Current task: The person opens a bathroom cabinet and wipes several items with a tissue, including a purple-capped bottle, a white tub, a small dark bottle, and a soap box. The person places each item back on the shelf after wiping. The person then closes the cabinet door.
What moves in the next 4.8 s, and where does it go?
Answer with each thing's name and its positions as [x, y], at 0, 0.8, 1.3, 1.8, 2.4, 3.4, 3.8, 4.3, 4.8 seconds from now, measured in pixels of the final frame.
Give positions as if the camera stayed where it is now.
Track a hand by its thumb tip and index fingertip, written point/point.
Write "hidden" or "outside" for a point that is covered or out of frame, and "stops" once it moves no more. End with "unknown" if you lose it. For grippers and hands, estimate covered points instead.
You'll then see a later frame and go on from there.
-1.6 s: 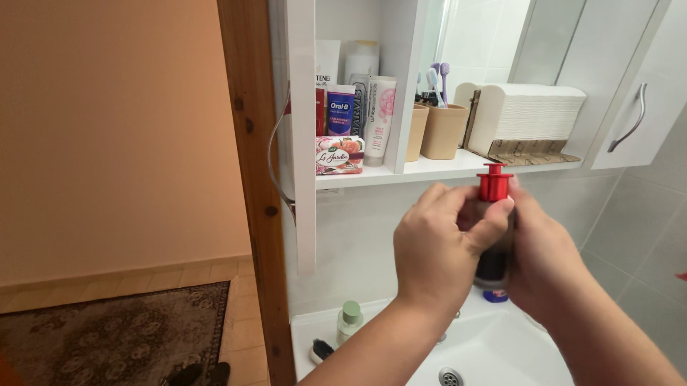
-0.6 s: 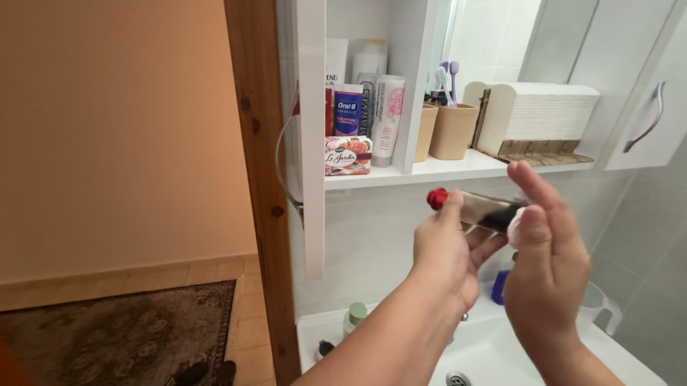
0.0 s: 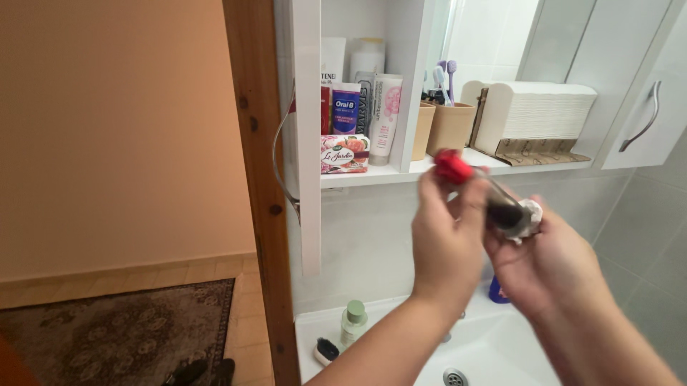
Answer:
small dark bottle with red cap: [485, 193] [526, 228] [504, 225] [483, 190] [477, 199] [497, 225] [502, 203] [473, 209] [464, 196]
crumpled white tissue: [528, 220] hidden hidden [502, 207] [485, 217] [519, 195] [528, 172] [505, 184] [485, 194]
left hand: [479, 184]/[459, 167] [529, 209]/[517, 199] [488, 193]/[469, 177] [471, 203]/[463, 197] [465, 213]/[468, 240] [475, 197]/[506, 247] [473, 182]/[527, 226] [486, 213]/[464, 231] [470, 197]/[460, 231]
right hand: [536, 195]/[490, 185] [516, 202]/[478, 209] [522, 186]/[491, 193] [489, 194]/[495, 161] [475, 213]/[500, 168] [541, 170]/[493, 165] [533, 139]/[476, 150] [469, 173]/[467, 173] [486, 165]/[457, 169]

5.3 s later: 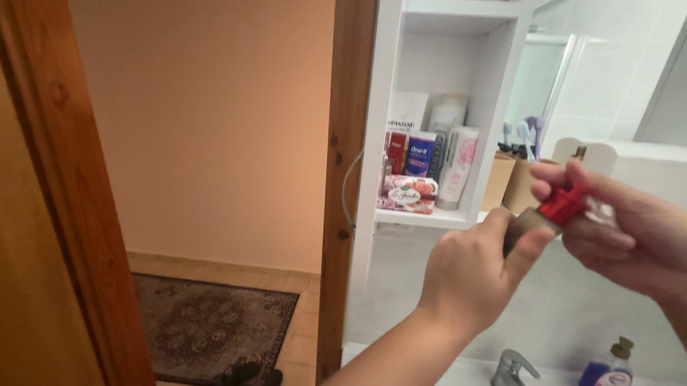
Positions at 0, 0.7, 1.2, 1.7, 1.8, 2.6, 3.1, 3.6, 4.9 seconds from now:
small dark bottle with red cap: [536, 223] outside outside outside outside hidden hidden hidden hidden
crumpled white tissue: [600, 213] [622, 29] outside outside outside hidden hidden hidden hidden
white cabinet door with metal handle: [376, 145] [376, 145] [376, 145] outside outside outside outside outside outside
left hand: [550, 235]/[508, 245] outside outside outside outside [543, 17]/[522, 19] [537, 13]/[515, 18] [536, 4]/[509, 10] outside
right hand: [584, 166]/[539, 179] outside outside outside outside outside outside outside outside

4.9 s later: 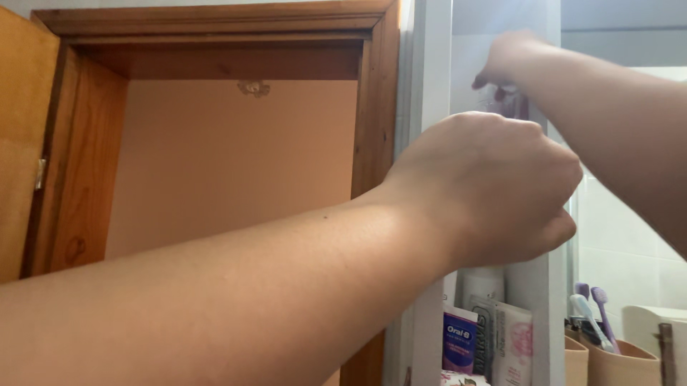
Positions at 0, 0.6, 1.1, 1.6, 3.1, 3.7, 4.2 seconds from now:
crumpled white tissue: hidden hidden hidden hidden [532, 314] outside outside
floral Le Jardin soap box: [463, 380] [463, 380] [463, 380] [463, 380] [463, 380] [463, 380] outside
white cabinet door with metal handle: [433, 102] [445, 101] [454, 101] [450, 100] outside outside outside
left hand: [543, 212]/[515, 210] [563, 217]/[537, 217] [580, 213]/[550, 217] [566, 209]/[552, 202] [501, 240]/[448, 115] outside/[381, 378] outside
right hand: [478, 86]/[500, 86] [471, 83]/[489, 86] [468, 71]/[483, 76] [481, 58]/[492, 69] [493, 329]/[459, 262] outside outside

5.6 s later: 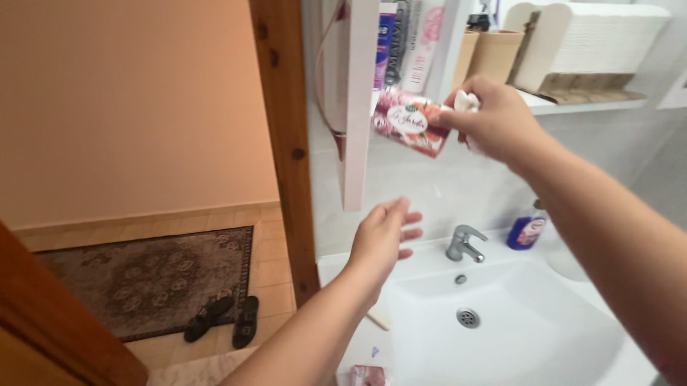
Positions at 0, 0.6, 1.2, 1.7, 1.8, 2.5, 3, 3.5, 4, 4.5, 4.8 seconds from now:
crumpled white tissue: [467, 107] [544, 218] [558, 208] [555, 194] [544, 204] hidden hidden hidden [527, 226] [573, 229] [553, 189]
floral Le Jardin soap box: [410, 121] [468, 236] [532, 276] [529, 236] [518, 225] [510, 223] [495, 206] [538, 214] [493, 181] [491, 130] [490, 142]
left hand: [402, 201]/[411, 206] [450, 211]/[475, 223] [522, 223]/[547, 249] [518, 197]/[492, 192] [497, 183]/[483, 187] [516, 204]/[478, 194] [498, 184]/[454, 177] [510, 185]/[509, 182] [475, 169]/[453, 157] [460, 127]/[458, 124] [459, 139]/[459, 139]
right hand: [431, 119]/[450, 113] [533, 182]/[513, 198] [520, 203]/[503, 199] [565, 169]/[520, 163] [554, 177]/[512, 165] [528, 168]/[512, 185] [525, 205]/[515, 189] [553, 190]/[516, 170] [533, 199]/[506, 194] [561, 161]/[550, 139] [517, 164]/[542, 115]

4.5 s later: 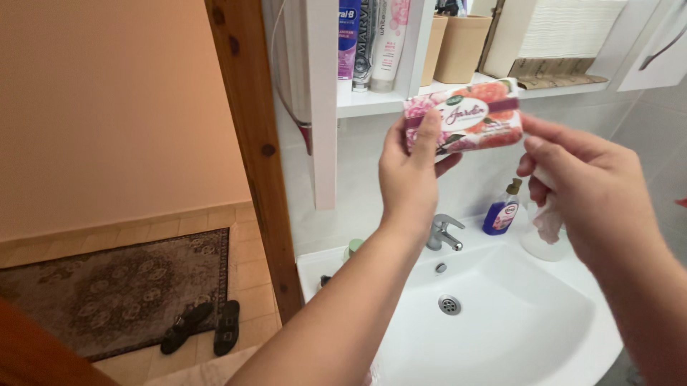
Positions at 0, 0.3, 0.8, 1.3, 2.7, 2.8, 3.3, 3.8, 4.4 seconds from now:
crumpled white tissue: [547, 214] [528, 175] [443, 126] [380, 90] [360, 102] [376, 99] hidden hidden [357, 107]
floral Le Jardin soap box: [464, 116] [462, 129] [442, 152] [409, 172] [398, 203] [396, 201] [396, 212] [390, 202] [388, 205]
left hand: [432, 113]/[430, 111] [431, 127]/[432, 127] [418, 142]/[386, 111] [384, 163]/[361, 140] [370, 190]/[360, 169] [369, 188]/[360, 168] [374, 195]/[364, 172] [364, 192]/[355, 169] [361, 195]/[350, 172]
right hand: [533, 146]/[521, 124] [491, 151]/[513, 99] [484, 171]/[490, 147] [378, 87]/[387, 66] [384, 106]/[366, 99] [403, 106]/[383, 99] [325, 115]/[328, 112] [374, 99]/[377, 101] [361, 103]/[365, 100]

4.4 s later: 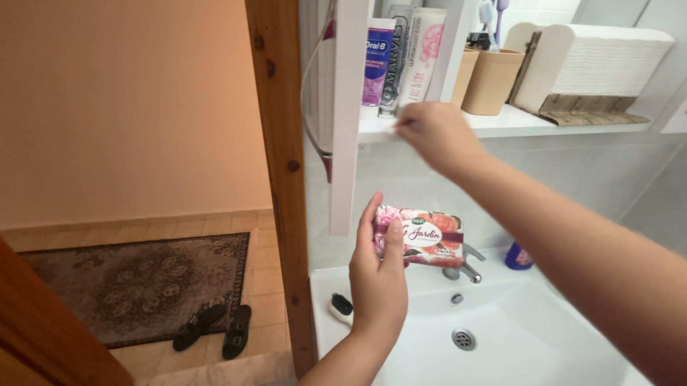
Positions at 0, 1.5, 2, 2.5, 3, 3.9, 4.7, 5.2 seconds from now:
crumpled white tissue: [393, 132] hidden [485, 87] outside outside outside outside hidden
floral Le Jardin soap box: [420, 236] [451, 225] [540, 141] [576, 12] outside outside hidden hidden
left hand: [393, 223]/[382, 198] [426, 212]/[402, 187] [508, 115]/[477, 82] outside outside outside unknown
right hand: [398, 129]/[402, 126] [424, 144]/[432, 132] [473, 106]/[496, 80] outside outside outside outside outside

